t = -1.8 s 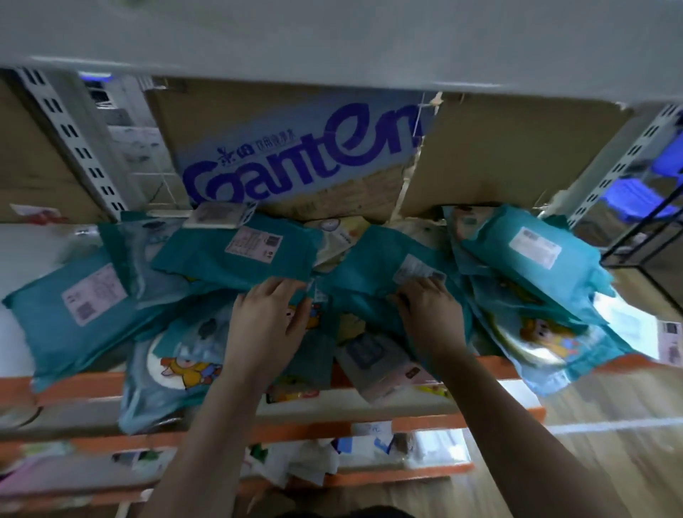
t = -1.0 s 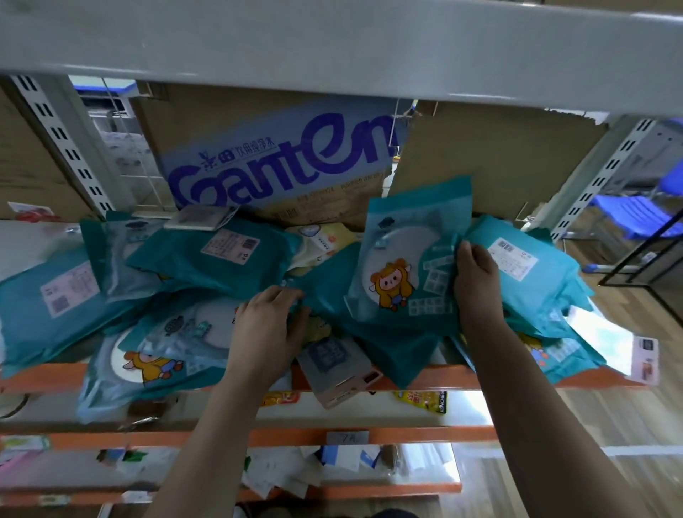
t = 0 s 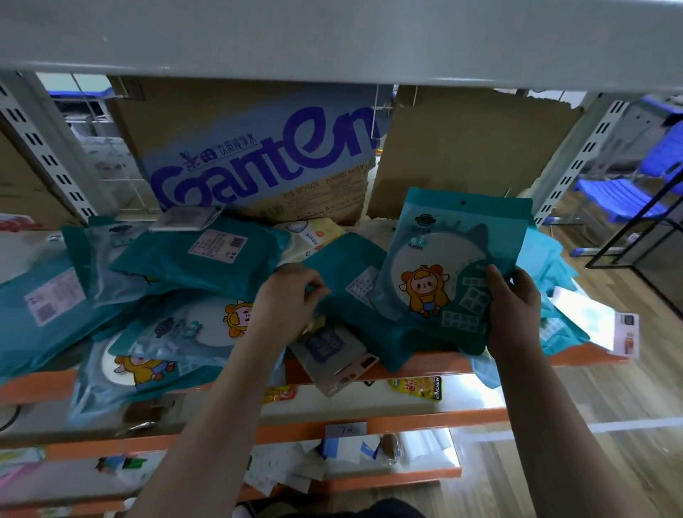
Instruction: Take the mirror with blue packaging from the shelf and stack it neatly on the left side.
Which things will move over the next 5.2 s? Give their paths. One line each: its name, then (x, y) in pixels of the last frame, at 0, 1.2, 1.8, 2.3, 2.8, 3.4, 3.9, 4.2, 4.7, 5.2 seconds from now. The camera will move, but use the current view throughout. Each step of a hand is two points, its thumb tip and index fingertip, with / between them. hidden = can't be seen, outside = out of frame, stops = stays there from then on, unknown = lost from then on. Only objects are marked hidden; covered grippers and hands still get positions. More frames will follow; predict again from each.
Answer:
teal packaged round mirror: (450, 267) (437, 259) (459, 279) (462, 280) (427, 279) (261, 244) outside outside outside outside
teal packaged cat-ear mirror: (352, 286) (313, 283) (337, 285) (340, 279) (294, 278) (47, 291) outside outside outside outside
left hand: (327, 289)/(321, 288) (307, 225)/(311, 212) (322, 284)/(280, 282) (300, 282)/(280, 287) (241, 265)/(238, 270) outside outside outside outside outside
right hand: (492, 267)/(487, 263) (485, 271)/(476, 268) (504, 281)/(496, 278) (503, 283)/(494, 279) (468, 280)/(464, 278) (301, 228)/(314, 236) outside outside outside outside

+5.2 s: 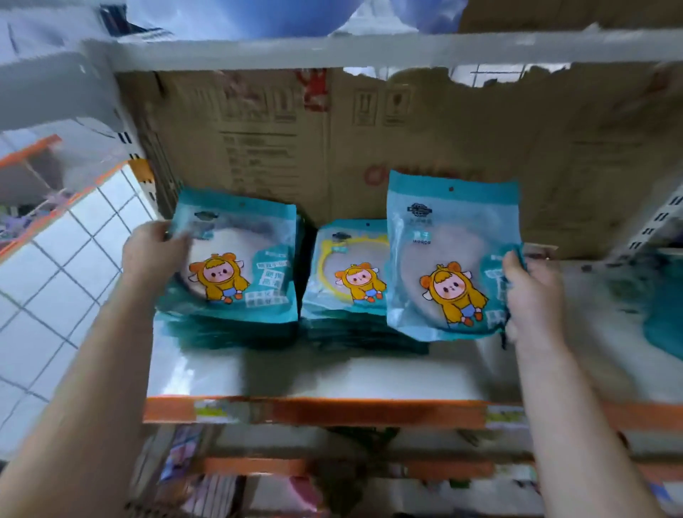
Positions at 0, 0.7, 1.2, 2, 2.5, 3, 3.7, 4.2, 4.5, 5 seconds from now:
teal packaged round mirror: (454, 256) (417, 274) (377, 252) (360, 253) stops
left hand: (193, 230)/(188, 235) (215, 245)/(184, 241) (270, 333)/(265, 332) (316, 369)/(311, 369) (563, 381)/(551, 367) outside outside outside outside outside
right hand: (507, 251)/(495, 259) (460, 269)/(451, 275) (404, 258)/(411, 256) (420, 266)/(433, 267) (644, 375)/(636, 352) outside outside outside outside outside

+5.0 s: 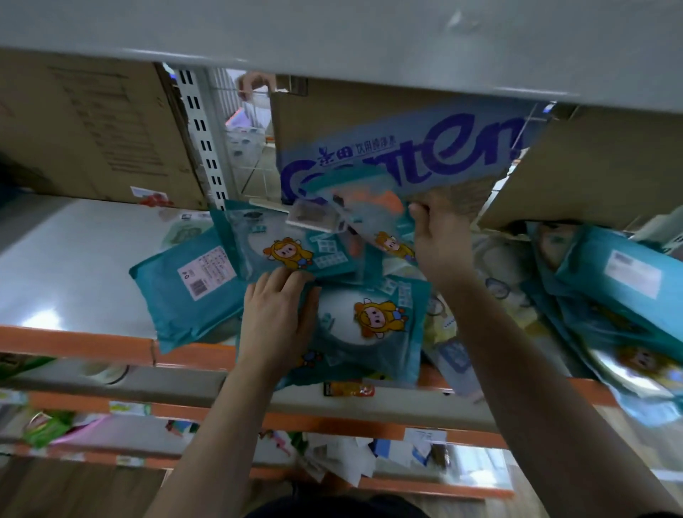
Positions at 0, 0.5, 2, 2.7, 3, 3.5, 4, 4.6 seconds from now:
teal packaged orange-rimmed mirror: (368, 211) (431, 265) (435, 288) (360, 267) (290, 255) (138, 262) (53, 218) outside
teal packaged cat-ear mirror: (363, 324) (363, 324) (349, 332) (273, 347) (158, 327) outside outside outside
left hand: (312, 289)/(306, 284) (331, 316)/(323, 308) (324, 322)/(320, 336) (226, 317)/(194, 272) (85, 317)/(63, 288) outside outside outside
right hand: (415, 203)/(418, 205) (497, 245)/(480, 261) (476, 280)/(481, 278) (402, 255)/(395, 256) (322, 239)/(315, 238) (145, 256)/(134, 256) (45, 209)/(30, 209) outside

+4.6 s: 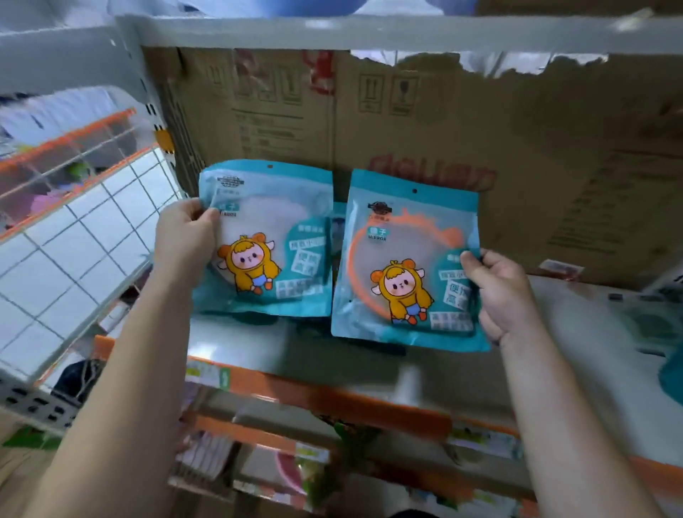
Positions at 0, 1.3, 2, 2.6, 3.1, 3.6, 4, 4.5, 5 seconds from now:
teal packaged orange-rimmed mirror: (411, 262) (358, 243) (356, 242) (357, 248) stops
teal packaged cat-ear mirror: (265, 240) (230, 229) stops
left hand: (215, 208)/(226, 208) (237, 250)/(236, 243) (270, 335)/(261, 345) (351, 369)/(350, 370) (663, 487)/(655, 473) outside outside outside outside
right hand: (459, 253)/(454, 254) (404, 236)/(413, 226) (381, 253)/(406, 237) (478, 323)/(465, 328) outside outside outside outside outside

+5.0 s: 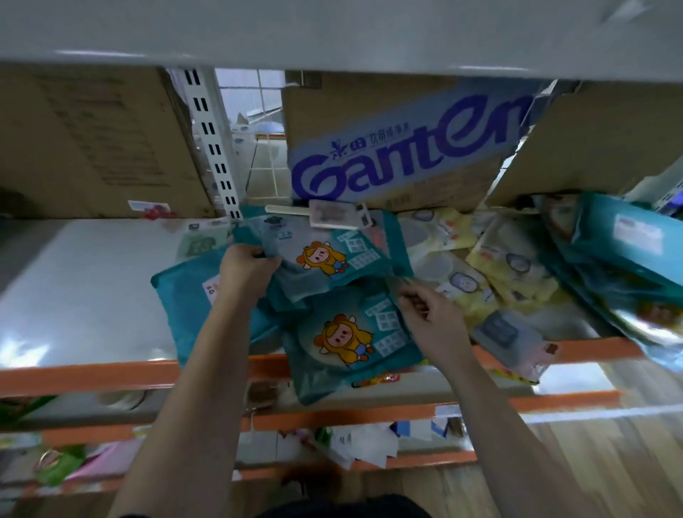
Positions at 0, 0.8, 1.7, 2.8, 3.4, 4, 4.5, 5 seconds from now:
teal packaged round mirror: (318, 254) (294, 232) (294, 248) (84, 305) outside outside outside outside
teal packaged round mirror: (347, 336) (352, 337) (408, 347) (252, 298) (51, 263) outside outside outside
left hand: (276, 254)/(276, 260) (247, 211)/(249, 213) (255, 231)/(260, 237) outside outside outside outside outside
right hand: (403, 298)/(396, 291) (388, 305)/(394, 294) (434, 310)/(427, 315) (306, 282)/(293, 289) (124, 254)/(101, 262) outside outside outside

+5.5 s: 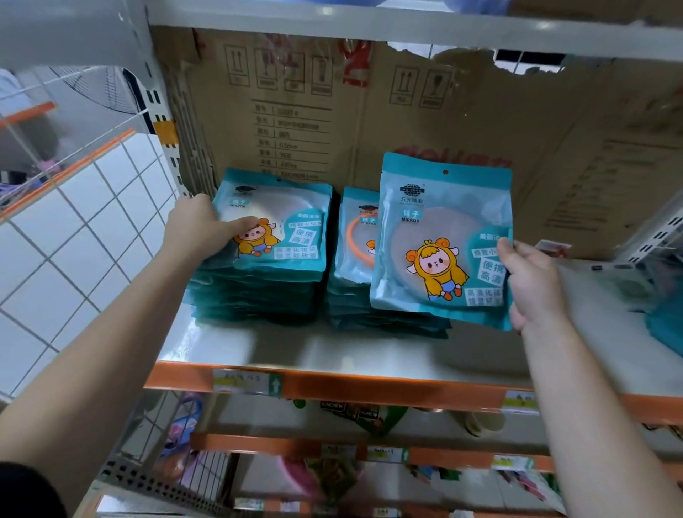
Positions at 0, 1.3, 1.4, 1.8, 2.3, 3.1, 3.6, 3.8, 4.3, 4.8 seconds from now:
teal packaged round mirror: (443, 241) (400, 232) (400, 231) (400, 234) (400, 234) hidden hidden hidden hidden hidden
left hand: (257, 217)/(219, 223) (345, 341)/(329, 343) (345, 341)/(329, 343) (375, 348)/(364, 346) (603, 384)/(592, 375) outside outside outside outside outside
right hand: (500, 237)/(485, 242) (421, 237)/(445, 242) (422, 236)/(448, 238) (490, 278)/(483, 285) outside outside outside outside outside outside

